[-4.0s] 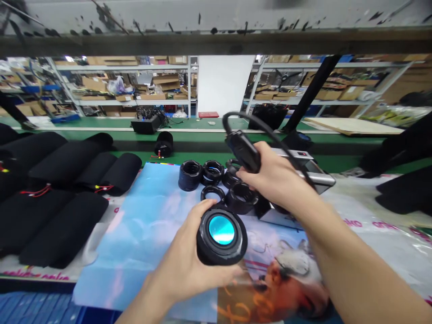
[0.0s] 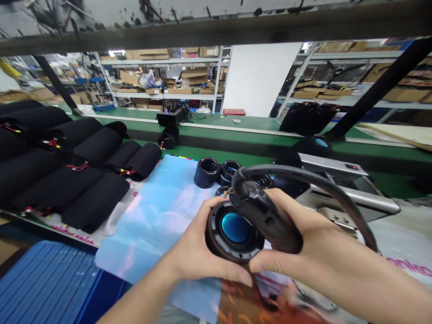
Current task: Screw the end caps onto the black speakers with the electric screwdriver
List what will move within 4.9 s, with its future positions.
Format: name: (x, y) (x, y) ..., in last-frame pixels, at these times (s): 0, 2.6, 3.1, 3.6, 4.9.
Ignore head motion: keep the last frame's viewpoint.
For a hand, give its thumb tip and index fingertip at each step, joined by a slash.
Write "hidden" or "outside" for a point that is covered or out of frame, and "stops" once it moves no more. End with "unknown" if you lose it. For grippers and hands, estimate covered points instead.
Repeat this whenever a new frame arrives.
black speaker with blue disc: (234, 232) (314, 252) (311, 252) (310, 250) (316, 253)
black end cap ring: (235, 231) (313, 251) (310, 250) (308, 248) (315, 251)
left hand: (256, 309)/(231, 200) (357, 300)/(315, 223) (355, 296)/(309, 220) (346, 294)/(308, 218) (377, 317)/(316, 231)

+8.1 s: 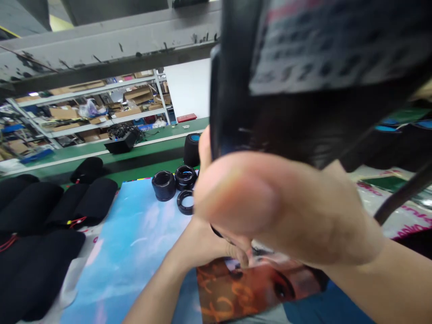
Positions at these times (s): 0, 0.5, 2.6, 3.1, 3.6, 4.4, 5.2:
black electric screwdriver: hidden (386, 163) hidden hidden (227, 184) (228, 244) (221, 243)
black speaker with blue disc: (219, 229) (232, 228) (130, 161) stops
black speaker with blue disc: (192, 149) (192, 149) (180, 154) (159, 169) (163, 264) (171, 253) (177, 247)
left hand: (255, 258)/(241, 234) (259, 273)/(223, 198) (183, 141)/(178, 136) (182, 176)/(127, 132) outside/(165, 223) (214, 287)/(170, 225) (209, 281)/(168, 216)

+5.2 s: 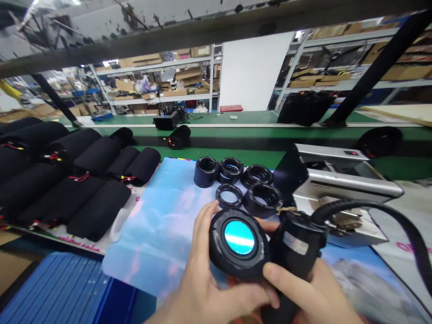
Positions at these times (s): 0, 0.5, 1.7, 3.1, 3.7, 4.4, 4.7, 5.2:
black electric screwdriver: (291, 262) (284, 259) (279, 259) (291, 273) (318, 262) (290, 278) (305, 266) (292, 253)
black speaker with blue disc: (238, 244) (232, 251) (232, 259) (231, 255) (230, 244) (228, 242) (228, 239) (229, 242)
black end cap ring: hidden hidden hidden (275, 245) (278, 260) (265, 266) (269, 261) (252, 251)
left hand: (270, 298)/(219, 204) (253, 316)/(237, 211) outside/(240, 221) (249, 305)/(218, 213) (255, 275)/(223, 208) (258, 293)/(220, 206) (257, 300)/(220, 204) (265, 298)/(229, 207)

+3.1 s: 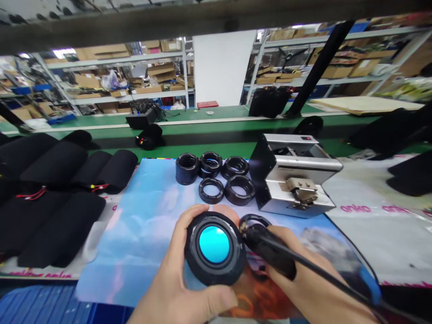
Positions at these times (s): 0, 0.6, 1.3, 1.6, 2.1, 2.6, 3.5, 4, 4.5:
black electric screwdriver: (270, 250) (290, 235) (269, 255) (280, 242) (269, 233) (253, 221) (278, 213) (294, 207) outside
black speaker with blue disc: (215, 248) (213, 238) (211, 236) (211, 234) (213, 237) (212, 234) (214, 236) (213, 235) (251, 225)
black end cap ring: (255, 229) (258, 241) (249, 250) (251, 244) (236, 239) (214, 232) (214, 234) (213, 233) (250, 223)
left hand: (235, 293)/(201, 209) (238, 264)/(205, 203) (242, 280)/(201, 202) (242, 286)/(201, 200) (248, 283)/(210, 202) (246, 295)/(204, 200) outside/(207, 202) (244, 269)/(209, 202) (284, 264)/(240, 193)
right hand: (269, 252)/(255, 235) (283, 249)/(268, 218) (271, 268)/(245, 238) (273, 265)/(251, 224) unknown

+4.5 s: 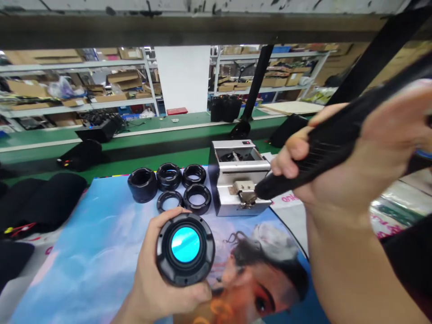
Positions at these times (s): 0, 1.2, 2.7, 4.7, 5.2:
black electric screwdriver: (331, 144) (294, 143) hidden hidden hidden
black speaker with blue disc: (186, 248) (187, 247) (187, 247) (195, 248) (195, 248)
black end cap ring: (186, 247) (187, 245) (187, 246) (195, 246) (195, 247)
left hand: (212, 288)/(180, 212) (215, 275)/(180, 213) (211, 285)/(181, 215) (230, 305)/(205, 226) (228, 293)/(203, 227)

